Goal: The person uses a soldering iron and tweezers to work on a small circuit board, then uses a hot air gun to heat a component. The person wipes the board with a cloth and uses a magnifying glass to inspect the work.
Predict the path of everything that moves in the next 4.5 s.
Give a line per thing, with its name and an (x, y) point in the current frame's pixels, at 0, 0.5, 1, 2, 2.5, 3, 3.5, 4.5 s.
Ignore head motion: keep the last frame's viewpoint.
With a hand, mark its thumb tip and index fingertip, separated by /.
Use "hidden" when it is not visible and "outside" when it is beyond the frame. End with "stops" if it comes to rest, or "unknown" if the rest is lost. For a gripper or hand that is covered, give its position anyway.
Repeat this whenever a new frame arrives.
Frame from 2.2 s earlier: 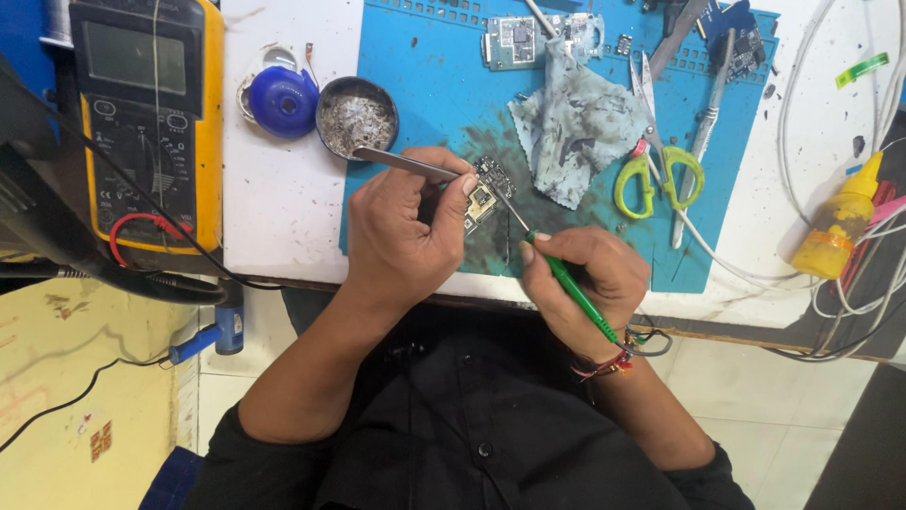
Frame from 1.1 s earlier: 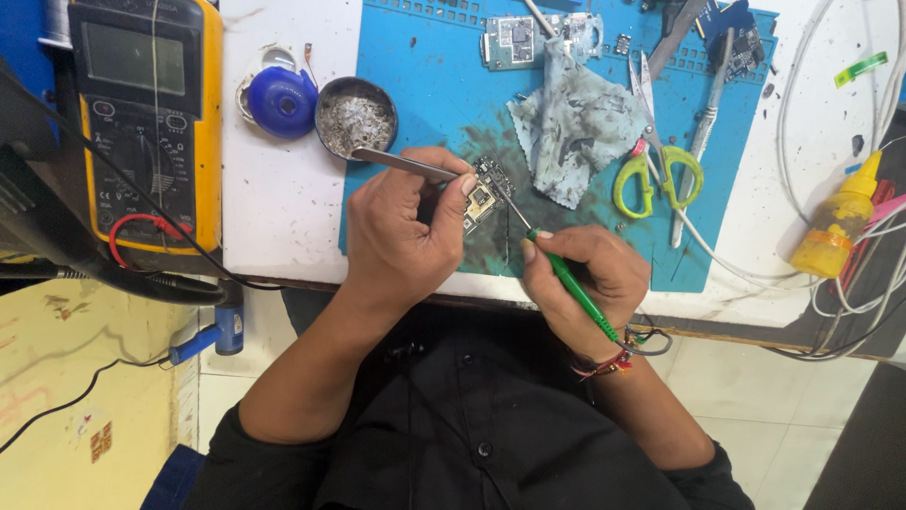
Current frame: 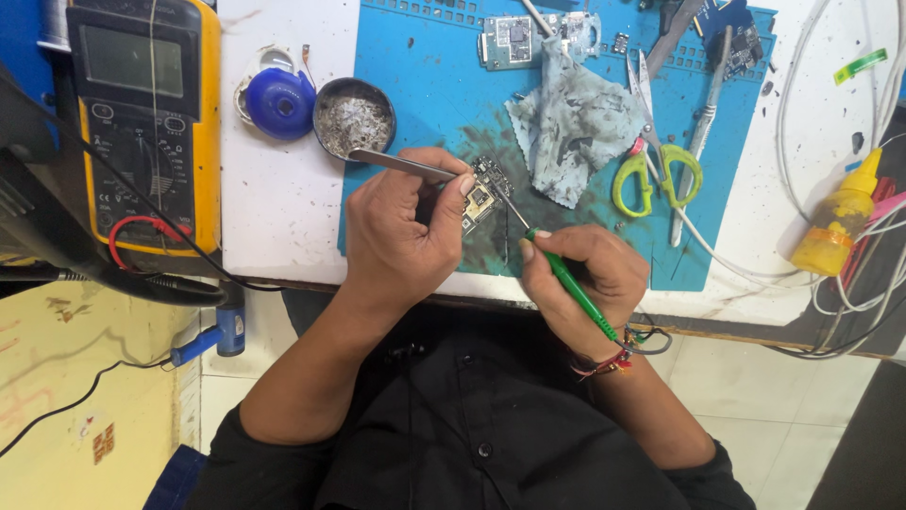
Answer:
green-handled soldering iron: (555, 262) (552, 266) (555, 264) (557, 265) (556, 266) (557, 265) (557, 264) (852, 320)
metal tweezers: (413, 169) (413, 169) (413, 169) (413, 169) (415, 170) (415, 168) (415, 168) (390, 170)
right hand: (527, 245)/(542, 239) (524, 249)/(539, 243) (528, 247)/(542, 242) (530, 248)/(544, 245) (530, 248)/(544, 246) (531, 246)/(545, 243) (530, 245)/(544, 241) (839, 269)/(850, 275)

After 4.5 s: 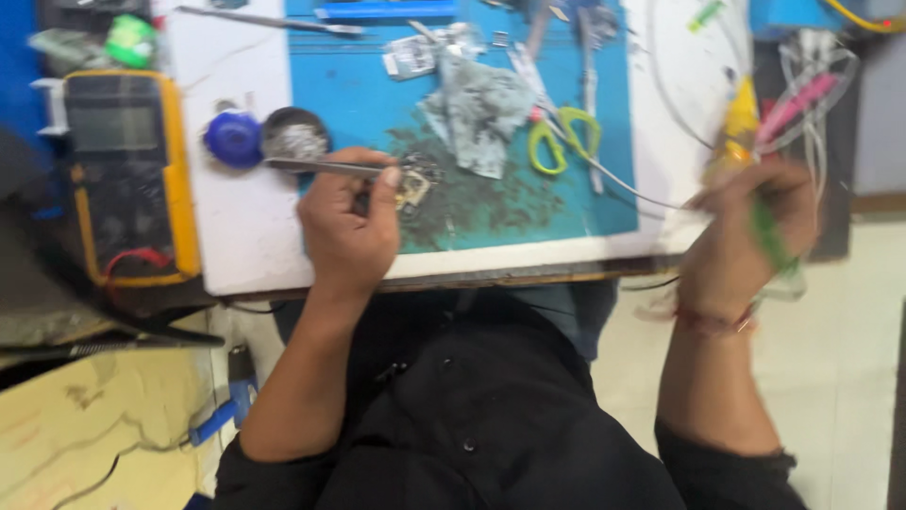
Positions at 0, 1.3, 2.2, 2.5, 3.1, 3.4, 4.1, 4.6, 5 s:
metal tweezers: (337, 169) (345, 183) (545, 239) (534, 243) (544, 257) (575, 309) (543, 308) (520, 302) (505, 293)
stained grey-blue cloth: (478, 113) (478, 113) (478, 113) (478, 113) (481, 135) (460, 246) (493, 268) (494, 275) (482, 281)
left hand: (392, 168)/(383, 158) (400, 174)/(385, 153) (454, 227)/(446, 210) (456, 228)/(449, 211) (461, 227)/(451, 199) (506, 244)/(511, 224) (482, 257)/(493, 247) (472, 259)/(491, 241) (469, 252)/(487, 231)

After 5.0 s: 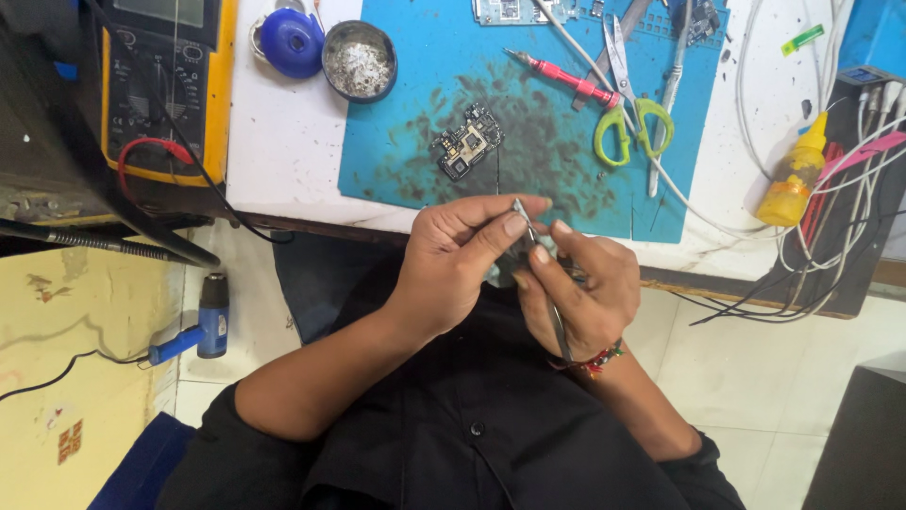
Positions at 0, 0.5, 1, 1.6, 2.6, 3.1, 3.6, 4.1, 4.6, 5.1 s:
metal tweezers: (545, 276) (556, 263) (542, 200) (543, 189) (548, 190) (543, 191) (542, 190) (571, 200) (554, 195) (552, 193)
stained grey-blue cloth: (521, 259) (517, 234) (504, 196) (504, 186) (504, 186) (503, 187) (502, 189) (522, 200) (511, 198) (511, 198)
left hand: (518, 225)/(541, 207) (527, 272)/(515, 228) (478, 173)/(467, 119) (477, 169)/(471, 122) (477, 169)/(471, 126) (478, 169)/(471, 126) (476, 168)/(476, 126) (447, 181)/(478, 125) (460, 163)/(478, 120) (441, 164)/(480, 121)
right hand: (515, 263)/(536, 250) (530, 236)/(533, 215) (511, 182)/(509, 156) (513, 176)/(512, 150) (512, 175)/(509, 149) (512, 174)/(510, 147) (516, 176)/(511, 150) (541, 175)/(545, 156) (526, 176)/(525, 158) (524, 177)/(523, 158)

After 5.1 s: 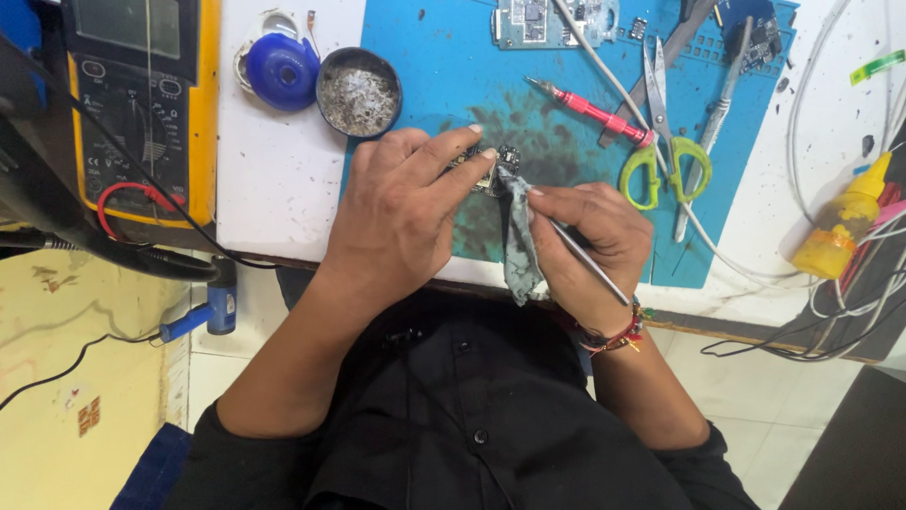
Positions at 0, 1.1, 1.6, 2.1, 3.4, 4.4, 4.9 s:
left hand: (444, 197)/(489, 155) (458, 197)/(490, 152) stops

